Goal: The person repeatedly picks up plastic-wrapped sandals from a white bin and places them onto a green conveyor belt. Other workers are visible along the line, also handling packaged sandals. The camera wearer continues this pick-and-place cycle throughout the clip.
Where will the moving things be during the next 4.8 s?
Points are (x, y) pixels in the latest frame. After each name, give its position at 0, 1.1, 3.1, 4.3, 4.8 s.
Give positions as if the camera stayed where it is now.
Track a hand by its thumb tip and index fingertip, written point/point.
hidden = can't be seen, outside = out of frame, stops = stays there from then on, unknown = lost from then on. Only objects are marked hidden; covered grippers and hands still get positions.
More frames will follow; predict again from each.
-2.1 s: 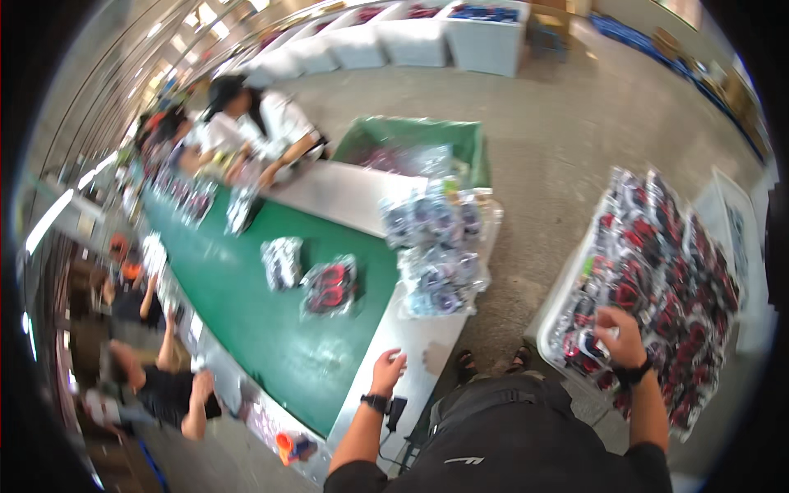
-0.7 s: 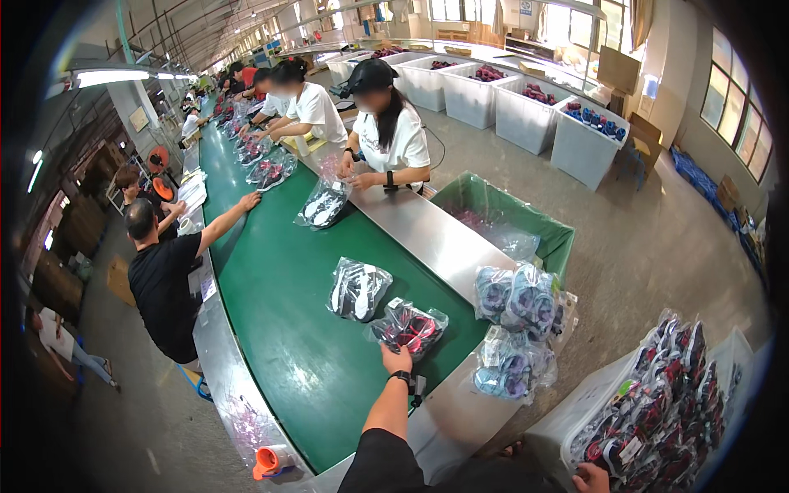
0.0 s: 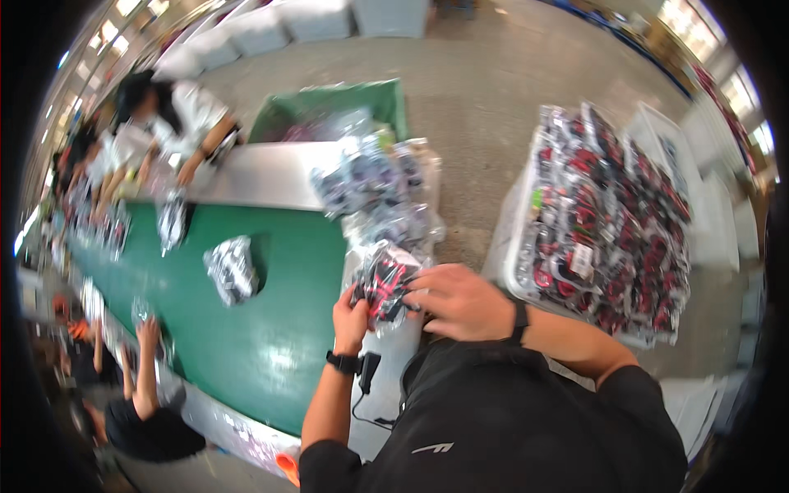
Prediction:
bagged black and red sandals: (386, 283) (589, 188) hidden (592, 173) (592, 173)
bagged black and red sandals: (232, 270) (232, 270) (330, 310) (508, 275) (642, 210)
left hand: (364, 303)/(364, 284) (350, 314)/(351, 308) (317, 326)/(300, 317) (456, 274)/(471, 274) (503, 287)/(493, 271)
right hand: (438, 324)/(419, 303) (589, 203)/(603, 187) (531, 316)/(531, 304) (497, 319)/(498, 279) (654, 239)/(669, 210)

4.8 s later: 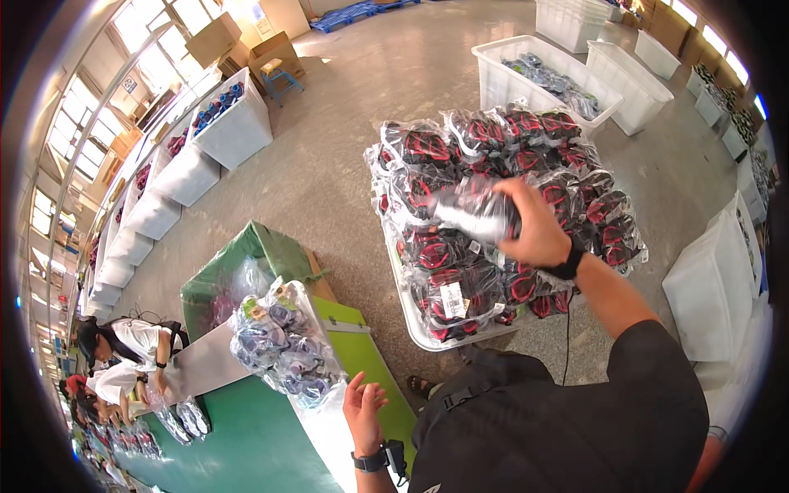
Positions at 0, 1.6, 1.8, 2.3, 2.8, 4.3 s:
bagged black and red sandals: (476, 210) (484, 178) (484, 178) hidden hidden hidden
left hand: (370, 388)/(364, 374) (346, 444)/(353, 442) (345, 445)/(354, 442) (353, 437)/(360, 434) stops
right hand: (503, 237)/(498, 192) (438, 380)/(433, 370) (449, 370)/(449, 360) (482, 351)/(480, 347) (453, 335)/(449, 331) (458, 345)/(457, 342)

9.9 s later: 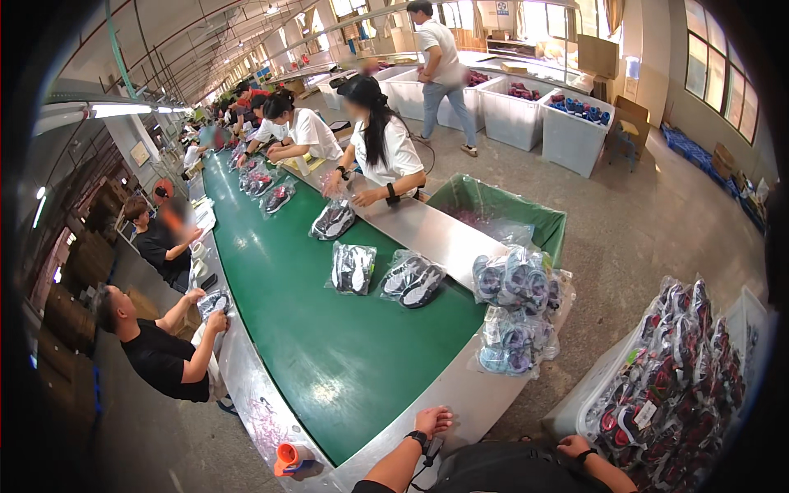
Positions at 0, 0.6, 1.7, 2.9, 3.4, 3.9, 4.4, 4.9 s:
bagged black and red sandals: (412, 280) (412, 280) (412, 280) (437, 286) (442, 302) (439, 389) (447, 395) (444, 396)
bagged black and red sandals: (215, 304) (215, 304) (215, 304) (215, 304) (215, 304) (215, 304) (332, 378) (361, 403)
left hand: (442, 407)/(445, 410) (442, 407)/(446, 410) (441, 407)/(446, 411) (429, 301)/(418, 292) (436, 308)/(415, 301) (418, 416)/(411, 399) (322, 384)/(304, 368) (352, 400)/(341, 378)
right hand: (557, 448)/(560, 444) (554, 449)/(558, 445) (553, 450)/(556, 446) (569, 471)/(572, 468) (560, 480)/(563, 478) (556, 452)/(559, 448) (495, 405)/(498, 395) (472, 406)/(482, 393)

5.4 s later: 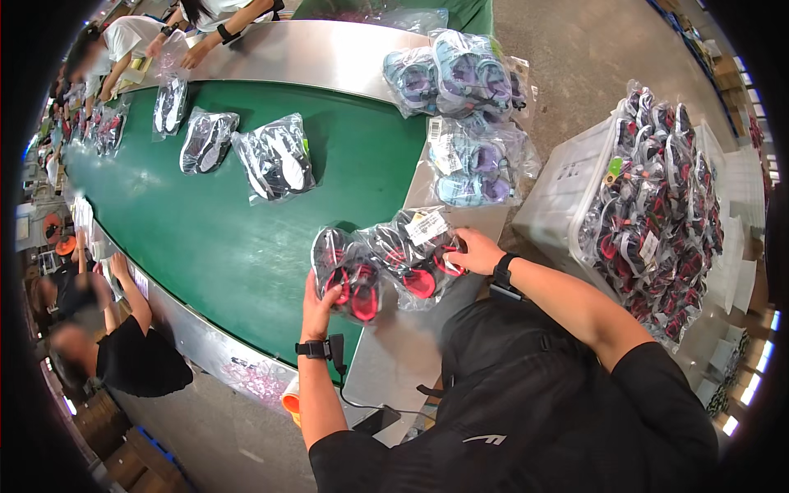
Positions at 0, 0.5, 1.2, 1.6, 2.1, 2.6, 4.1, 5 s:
bagged black and red sandals: (412, 253) (419, 235) (544, 244) (673, 286) (707, 296) (712, 265) stops
bagged black and red sandals: (346, 274) (380, 286) (415, 254) (561, 231) (689, 252) (699, 216) stops
bagged black and red sandals: (275, 159) (275, 159) (275, 159) (275, 159) (275, 159) (275, 159) (275, 159) (402, 248)
left hand: (337, 286)/(327, 269) (359, 298)/(377, 293) (427, 278)/(440, 271) (595, 268)/(594, 245) (711, 263)/(707, 242) (694, 267)/(693, 251) (341, 221)/(322, 218) (362, 271)/(358, 256)
right hand: (446, 257)/(453, 238) (448, 236)/(455, 250) (570, 260)/(569, 246) (682, 310)/(676, 298) (714, 316)/(707, 309) (715, 298)/(712, 294) (587, 268)/(581, 255) (578, 294)/(574, 284)

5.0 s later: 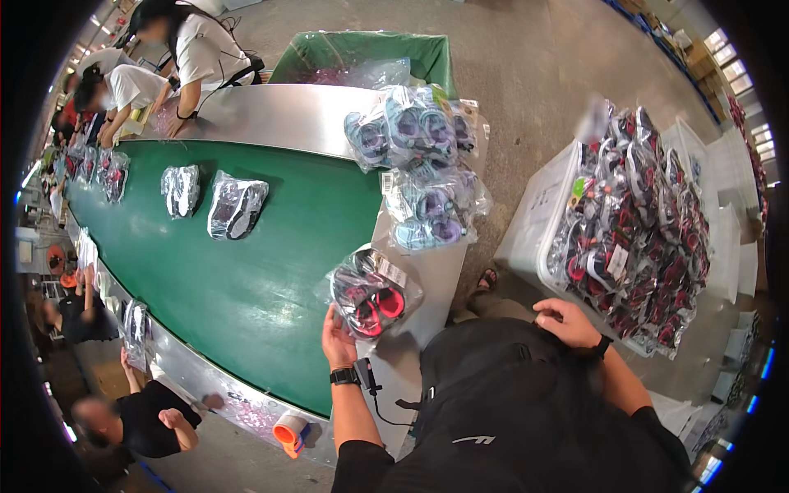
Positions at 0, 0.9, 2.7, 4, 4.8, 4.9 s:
bagged black and red sandals: (371, 292) (572, 295) (688, 320) (675, 313) (670, 318) (670, 318)
left hand: (334, 315)/(332, 301) (482, 301)/(483, 279) (569, 295)/(562, 284) (531, 307)/(522, 301) (485, 319)/(476, 314) (475, 314)/(466, 309)
right hand: (540, 321)/(537, 311) (587, 339)/(602, 303) (662, 345)/(680, 336) (668, 314)/(684, 306) (658, 345)/(650, 348) (663, 339)/(652, 346)

